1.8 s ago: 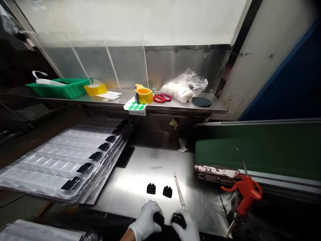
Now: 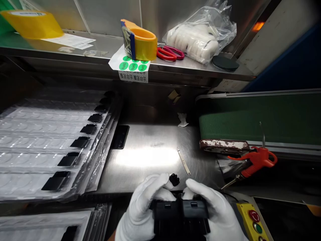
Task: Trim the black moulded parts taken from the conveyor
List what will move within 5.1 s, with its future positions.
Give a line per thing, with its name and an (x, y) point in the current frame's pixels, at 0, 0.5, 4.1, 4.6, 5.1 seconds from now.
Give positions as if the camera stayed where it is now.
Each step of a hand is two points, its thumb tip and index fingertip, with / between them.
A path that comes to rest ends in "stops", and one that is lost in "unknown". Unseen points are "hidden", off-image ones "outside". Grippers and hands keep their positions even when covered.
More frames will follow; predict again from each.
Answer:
black moulded plastic part: (167, 218) (152, 224) (191, 232) (184, 216) (192, 202)
black moulded plastic part: (195, 216) (184, 218) hidden hidden hidden
slim trimming knife: (184, 161) (184, 161) hidden hidden (194, 210)
left hand: (180, 226)/(168, 179) (165, 217)/(151, 182) outside/(213, 236) (198, 228)/(201, 215) outside/(206, 215)
right hand: (192, 214)/(191, 185) (180, 214)/(176, 184) unknown

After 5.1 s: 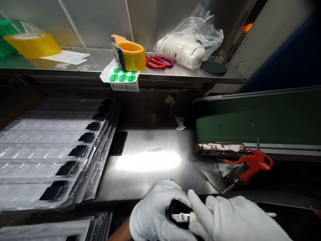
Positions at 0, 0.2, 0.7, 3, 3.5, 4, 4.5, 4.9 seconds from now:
black moulded plastic part: (161, 191) (161, 191) (161, 191) (161, 191) (161, 191) (162, 190) (172, 219) (163, 223)
black moulded plastic part: (179, 213) (177, 206) (160, 216) hidden hidden hidden hidden hidden
slim trimming knife: (191, 218) (187, 209) (199, 198) (189, 150) stops
left hand: outside/(192, 226) outside/(187, 216) outside/(171, 226) unknown
right hand: (196, 214)/(192, 194) (194, 207)/(187, 188) (202, 213)/(177, 198) outside unknown

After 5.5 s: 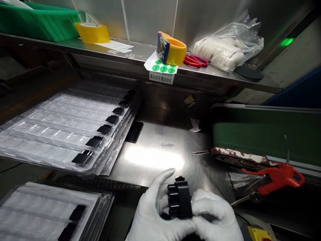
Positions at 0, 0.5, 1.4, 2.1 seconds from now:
black moulded plastic part: (180, 199) (183, 198) (190, 189) (201, 191)
left hand: (194, 227)/(172, 173) (193, 218)/(177, 173) (197, 220)/(192, 178) (208, 209)/(195, 199)
right hand: (187, 218)/(188, 224) (190, 215)/(192, 224) (199, 199)/(205, 215) (201, 214)/(208, 227)

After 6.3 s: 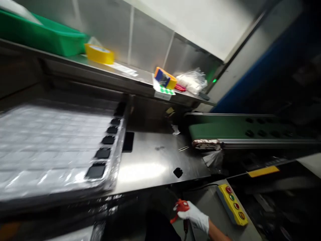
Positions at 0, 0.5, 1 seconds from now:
red air blow gun: (182, 207) (234, 134) hidden
right hand: (175, 214)/(176, 210) (232, 133)/(231, 135) (199, 187)/(195, 191)

